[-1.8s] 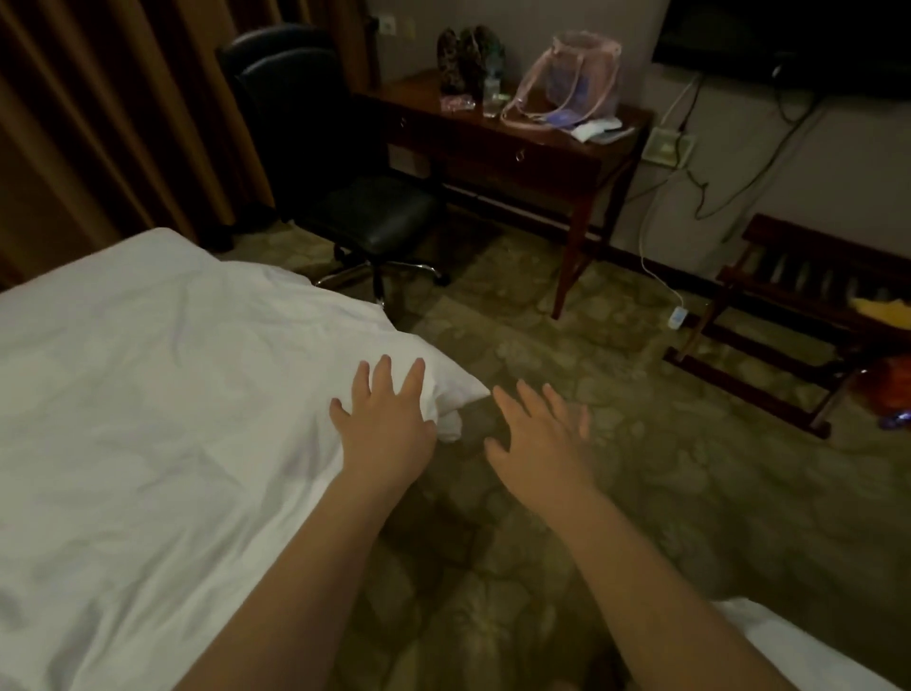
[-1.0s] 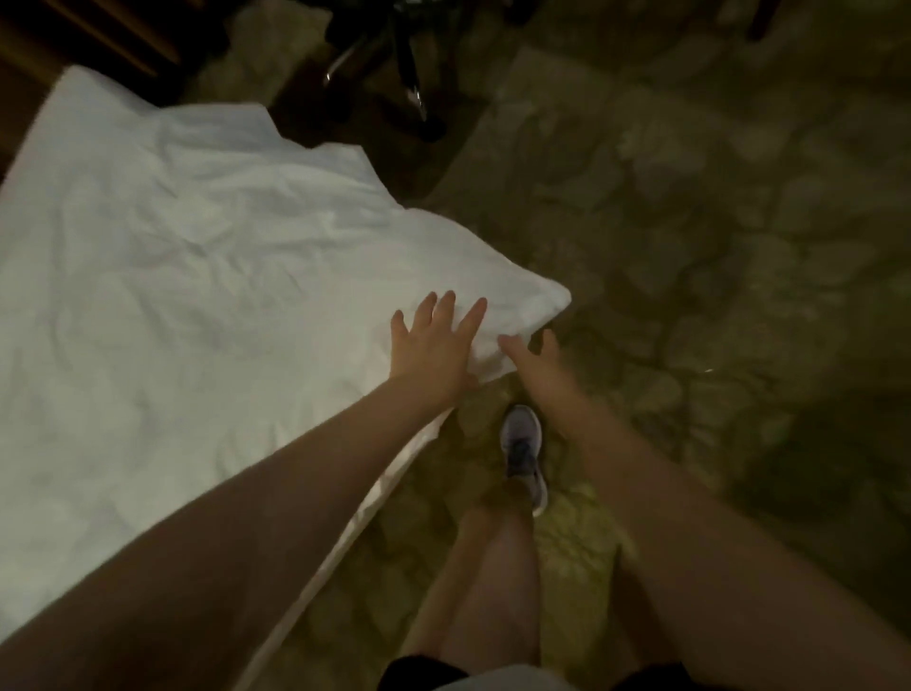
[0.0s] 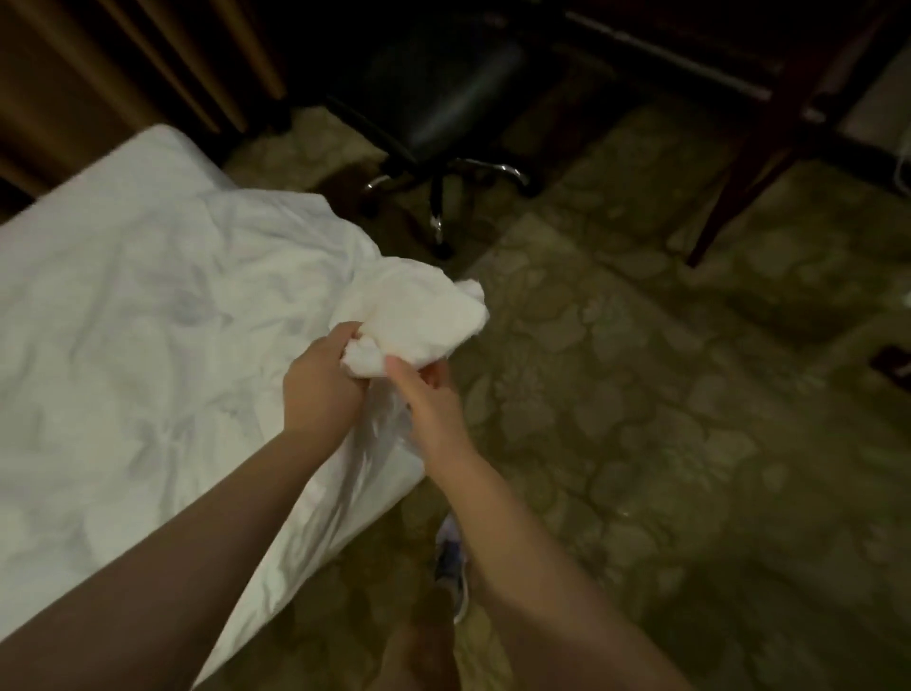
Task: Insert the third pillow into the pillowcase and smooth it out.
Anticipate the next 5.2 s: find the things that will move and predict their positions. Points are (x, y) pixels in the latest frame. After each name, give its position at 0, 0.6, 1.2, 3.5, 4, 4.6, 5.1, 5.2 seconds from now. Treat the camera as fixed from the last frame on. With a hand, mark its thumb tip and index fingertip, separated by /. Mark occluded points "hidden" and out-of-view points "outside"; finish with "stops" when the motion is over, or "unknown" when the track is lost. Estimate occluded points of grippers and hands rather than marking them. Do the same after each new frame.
white duvet in cover: (214, 385) outside outside outside outside outside outside outside
left hand: (362, 351)/(360, 331) (20, 307)/outside outside outside outside outside outside outside
right hand: (377, 363)/(397, 339) (145, 226)/(204, 180) outside outside outside outside outside outside

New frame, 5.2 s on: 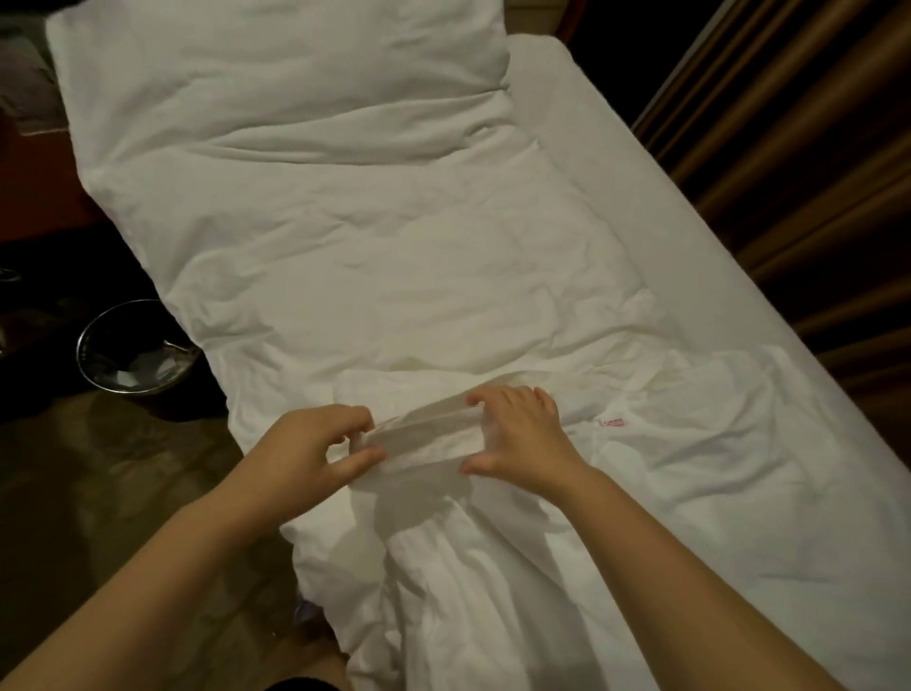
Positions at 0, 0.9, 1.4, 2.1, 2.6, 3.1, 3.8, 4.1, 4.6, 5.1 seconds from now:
white duvet in cover: (470, 406) (514, 534) (541, 546) (557, 546) (580, 526) (584, 531) (544, 498) (556, 490) (522, 478) (493, 471)
left hand: (383, 452)/(359, 460) (327, 644)/(327, 613) (523, 503)/(551, 479) (581, 523)/(577, 519) (578, 514)/(555, 491) (534, 496)/(541, 485) (454, 446)/(461, 461) (491, 425)/(494, 437) (434, 424)/(437, 423) (475, 458)/(488, 469)
right hand: (455, 459)/(465, 394) (530, 433)/(543, 446) (541, 491)/(541, 474) (570, 558)/(566, 513) (573, 575)/(568, 490) (570, 541)/(568, 447) (532, 493)/(554, 482) (520, 534)/(549, 534) (522, 429)/(510, 454) (457, 527)/(472, 521)

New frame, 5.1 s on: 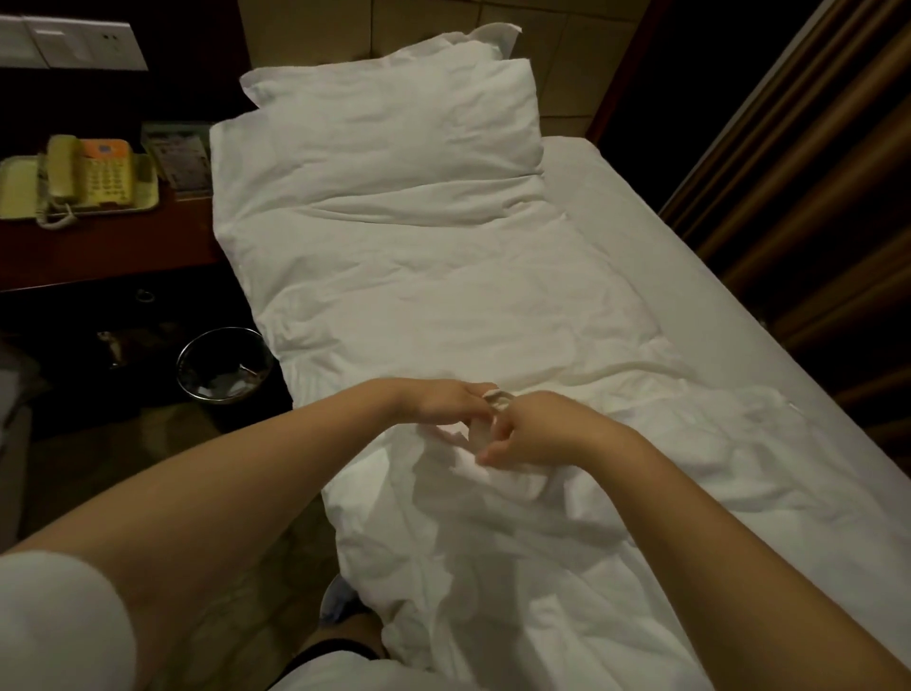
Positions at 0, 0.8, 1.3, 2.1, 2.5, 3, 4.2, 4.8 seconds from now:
white duvet in cover: (505, 420) (492, 402) (499, 391) (519, 399) (516, 392) (563, 417) (638, 393) (636, 395)
left hand: (493, 414)/(502, 422) (433, 353)/(413, 370) (384, 390)/(383, 392) (488, 392)/(473, 397) (475, 382)/(481, 377) (601, 432)/(608, 408) (710, 399)/(694, 400) (702, 423)/(696, 411)
right hand: (475, 453)/(487, 457) (497, 364)/(496, 372) (461, 380)/(468, 355) (530, 431)/(536, 411) (580, 459)/(599, 432) (658, 458)/(669, 422) (740, 441)/(749, 437) (729, 432)/(719, 414)

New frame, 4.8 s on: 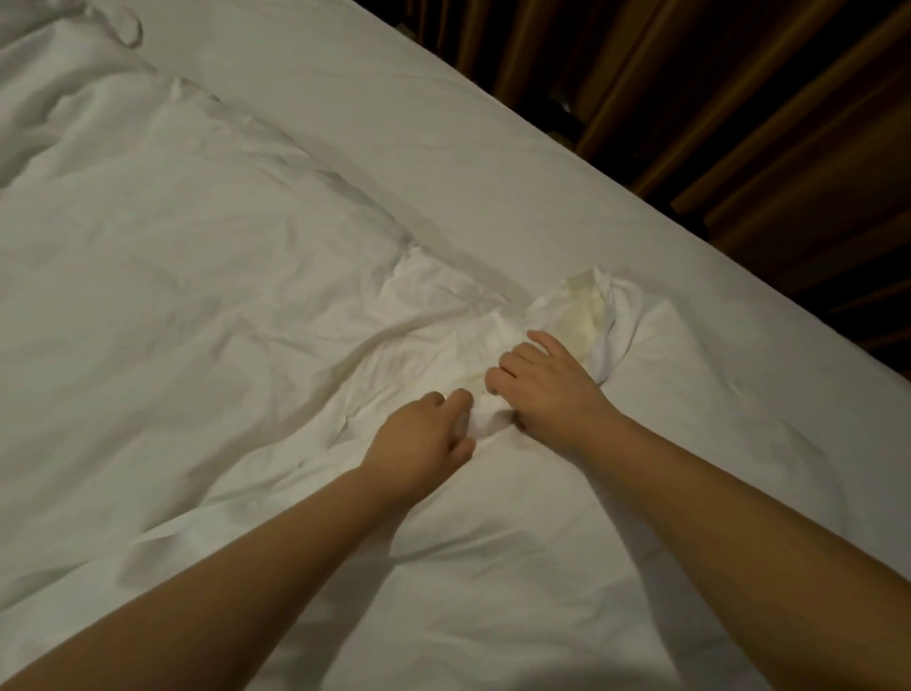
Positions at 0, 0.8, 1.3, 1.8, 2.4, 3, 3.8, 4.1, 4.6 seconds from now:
white duvet in cover: (370, 427) (349, 449) (365, 460) (391, 463) (372, 466) (332, 459) (460, 470) (493, 491) (557, 508)
left hand: (474, 430)/(464, 405) (563, 615)/(564, 589) (517, 547)/(500, 523) (550, 463)/(511, 464) (702, 616)/(671, 599) (671, 685)/(749, 622) (872, 389)/(847, 385) outside outside
right hand: (522, 400)/(499, 384) (566, 533)/(525, 454) (620, 587)/(608, 568) (669, 576)/(703, 566) (730, 540)/(709, 487) (742, 460)/(749, 375) outside outside unknown

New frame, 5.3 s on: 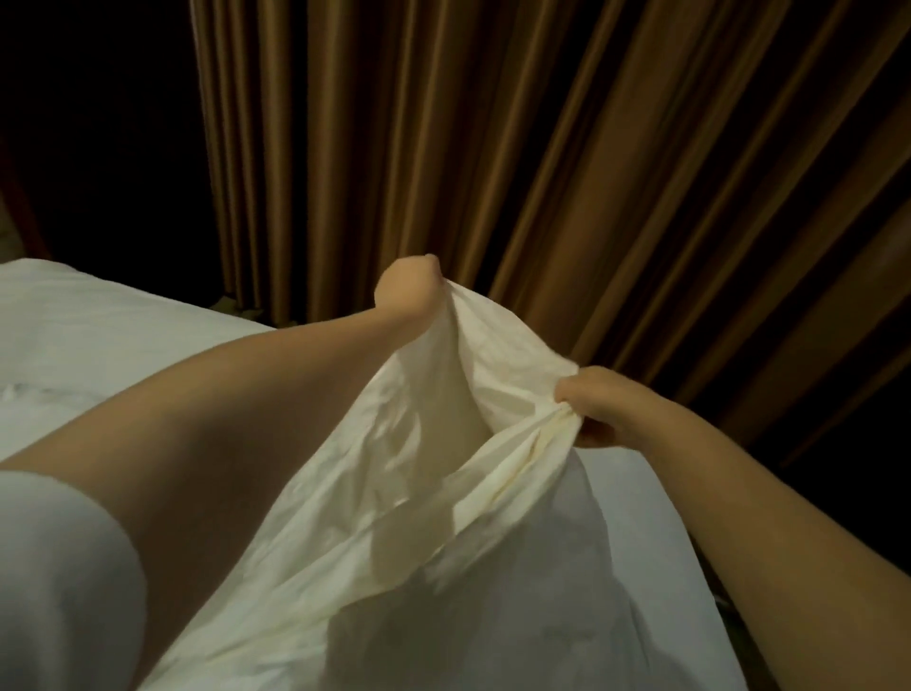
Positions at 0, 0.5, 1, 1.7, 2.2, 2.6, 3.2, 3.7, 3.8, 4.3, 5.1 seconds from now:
white duvet in cover: (413, 549) (144, 679) (144, 679) (144, 679) (144, 679) (157, 687) outside outside outside outside outside
left hand: (423, 274)/(432, 280) (227, 388)/(203, 384) (211, 689)/(195, 664) outside outside outside outside outside outside outside outside
right hand: (558, 402)/(553, 396) (274, 485)/(299, 456) (216, 648)/(246, 605) outside outside outside outside outside outside outside outside/(211, 643)

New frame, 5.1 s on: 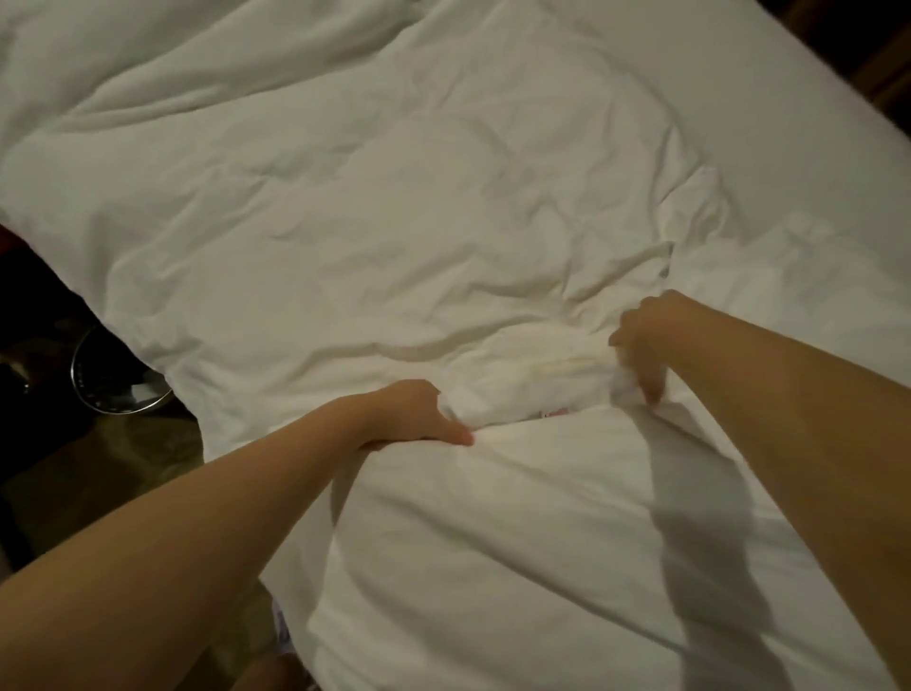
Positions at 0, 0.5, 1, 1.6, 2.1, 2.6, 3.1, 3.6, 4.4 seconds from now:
white duvet in cover: (484, 399) (516, 370) (477, 285) (335, 186) (384, 196) (372, 129) (382, 170) stops
left hand: (476, 437)/(445, 415) (436, 381)/(428, 382) outside outside outside outside outside outside (608, 610)/outside
right hand: (640, 405)/(625, 355) (742, 294)/(737, 293) outside outside outside outside outside outside (773, 685)/outside

